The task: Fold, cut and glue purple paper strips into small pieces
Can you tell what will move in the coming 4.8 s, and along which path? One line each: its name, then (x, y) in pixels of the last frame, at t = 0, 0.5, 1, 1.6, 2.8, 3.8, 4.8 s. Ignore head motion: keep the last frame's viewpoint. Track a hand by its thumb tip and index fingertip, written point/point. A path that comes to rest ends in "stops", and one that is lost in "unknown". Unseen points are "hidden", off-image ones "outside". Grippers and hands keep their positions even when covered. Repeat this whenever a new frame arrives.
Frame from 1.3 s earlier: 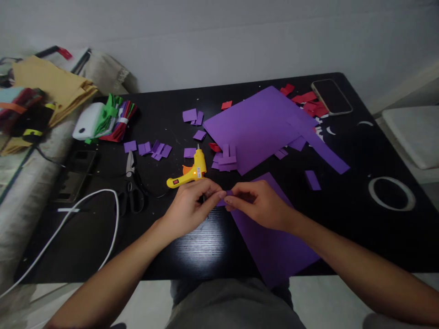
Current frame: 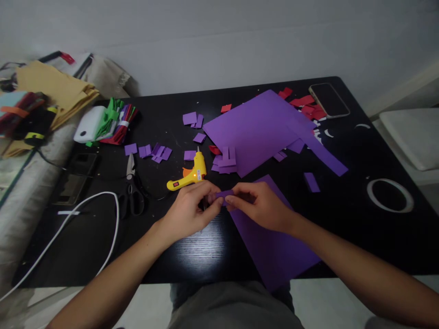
right hand: (225, 198)/(231, 208) (225, 198)/(230, 206) (227, 196)/(227, 197) (226, 199)/(227, 196) (230, 194)/(230, 196) (228, 194)/(229, 197) (228, 196)/(229, 200)

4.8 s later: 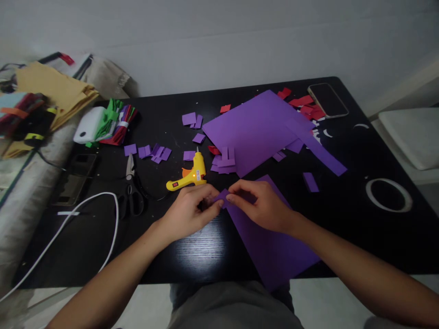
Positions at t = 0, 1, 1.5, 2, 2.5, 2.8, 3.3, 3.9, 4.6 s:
small folded purple paper piece: (221, 197) (219, 203) (220, 202) (222, 194) (221, 193) (222, 194) (204, 172) (162, 159) (162, 163)
left hand: (221, 201)/(215, 207) (219, 207)/(214, 212) (220, 205)/(216, 209) (221, 198)/(215, 203) (223, 199)/(213, 207) (220, 197)/(214, 202) (198, 173)/(195, 178) (158, 156)/(157, 162) (193, 173)/(192, 180)
right hand: (227, 196)/(228, 200) (225, 203)/(229, 207) (227, 202)/(230, 206) (227, 195)/(228, 197) (227, 196)/(227, 194) (227, 195)/(228, 196) (229, 187)/(230, 188) (235, 176)/(236, 182) (242, 207)/(229, 192)

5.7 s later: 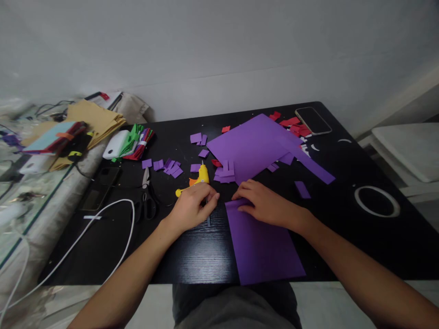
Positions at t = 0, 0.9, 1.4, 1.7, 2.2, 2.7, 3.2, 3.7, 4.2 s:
purple paper sheet: (262, 238) (231, 237) (219, 239) (221, 239) (216, 213) (223, 224) (221, 227) (209, 232) (208, 231)
left hand: (217, 195)/(214, 202) (220, 201)/(232, 223) (220, 207)/(250, 224) (227, 228)/(248, 213) (231, 203)/(229, 193) (199, 190)/(198, 188) (196, 180)/(195, 175) (227, 197)/(226, 191) (226, 196)/(225, 192)
right hand: (240, 206)/(232, 201) (234, 208)/(232, 190) (238, 200)/(245, 196) (238, 201)/(240, 201) (234, 189)/(237, 177) (236, 185)/(237, 175) (232, 191)/(234, 182) (229, 194)/(229, 186) (230, 196)/(230, 186)

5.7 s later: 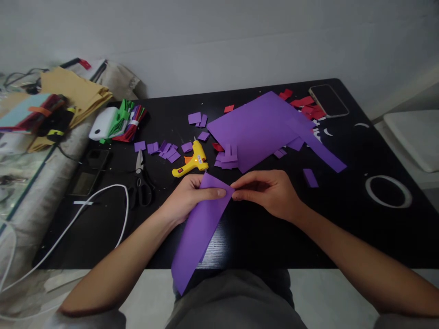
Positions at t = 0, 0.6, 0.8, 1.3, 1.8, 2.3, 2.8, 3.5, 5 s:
purple paper sheet: (200, 228) (200, 228) (200, 228) (200, 231) (201, 231) (201, 233) (201, 237) (202, 236) (210, 232)
left hand: (228, 192)/(222, 194) (227, 193)/(224, 193) (226, 194)/(223, 194) (228, 196)/(224, 196) (227, 194)/(222, 194) (228, 196)/(222, 197) (228, 197)/(224, 197) (226, 191)/(226, 191) (220, 177)/(212, 189)
right hand: (231, 199)/(231, 187) (232, 197)/(231, 188) (233, 197)/(232, 189) (232, 198)/(233, 191) (232, 199)/(231, 188) (231, 199)/(231, 189) (231, 199)/(230, 190) (228, 193)/(230, 193) (238, 180)/(238, 186)

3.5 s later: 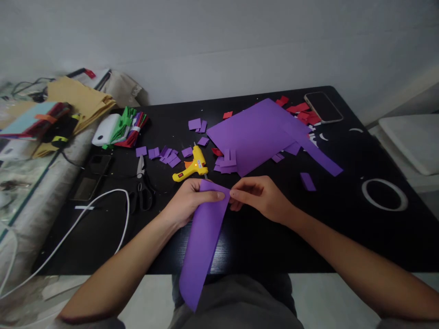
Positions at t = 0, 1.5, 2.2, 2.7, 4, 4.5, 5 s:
purple paper sheet: (202, 239) (210, 236) (216, 171) (241, 212) (255, 227) stops
left hand: (226, 195)/(226, 195) (219, 182)/(212, 193) (188, 161)/(184, 168) (224, 187)/(217, 193) (231, 201)/(225, 205) (229, 200)/(228, 191) (223, 193)/(222, 195)
right hand: (227, 197)/(229, 197) (237, 184)/(238, 191) (256, 163)/(258, 166) (226, 199)/(225, 183) (229, 193)/(231, 186) stops

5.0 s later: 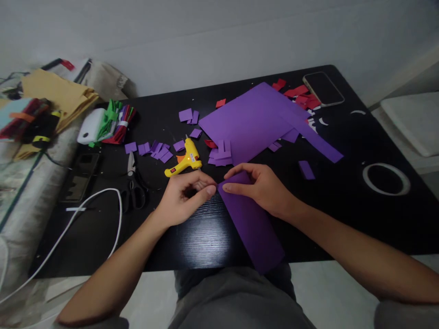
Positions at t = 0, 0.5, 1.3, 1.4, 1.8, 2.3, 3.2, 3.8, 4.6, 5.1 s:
purple paper sheet: (251, 220) (246, 222) (238, 208) (238, 209) (240, 225) (206, 188) (216, 220) (233, 213) (209, 187) (226, 205)
left hand: (216, 187)/(217, 189) (214, 184)/(210, 194) (207, 176)/(204, 186) (204, 175)/(201, 184) (220, 188)/(217, 190) (181, 160)/(178, 164) (214, 203)/(217, 207) (197, 197)/(197, 198) (181, 169)/(177, 175) (204, 185)/(203, 187)
right hand: (222, 188)/(225, 179) (226, 177)/(226, 180) (225, 175)/(231, 184) (223, 176)/(229, 185) (215, 199)/(229, 206) (228, 184)/(234, 190) (230, 206)/(240, 209) (228, 202)/(229, 202) (239, 181)/(246, 186) (228, 192)/(226, 190)

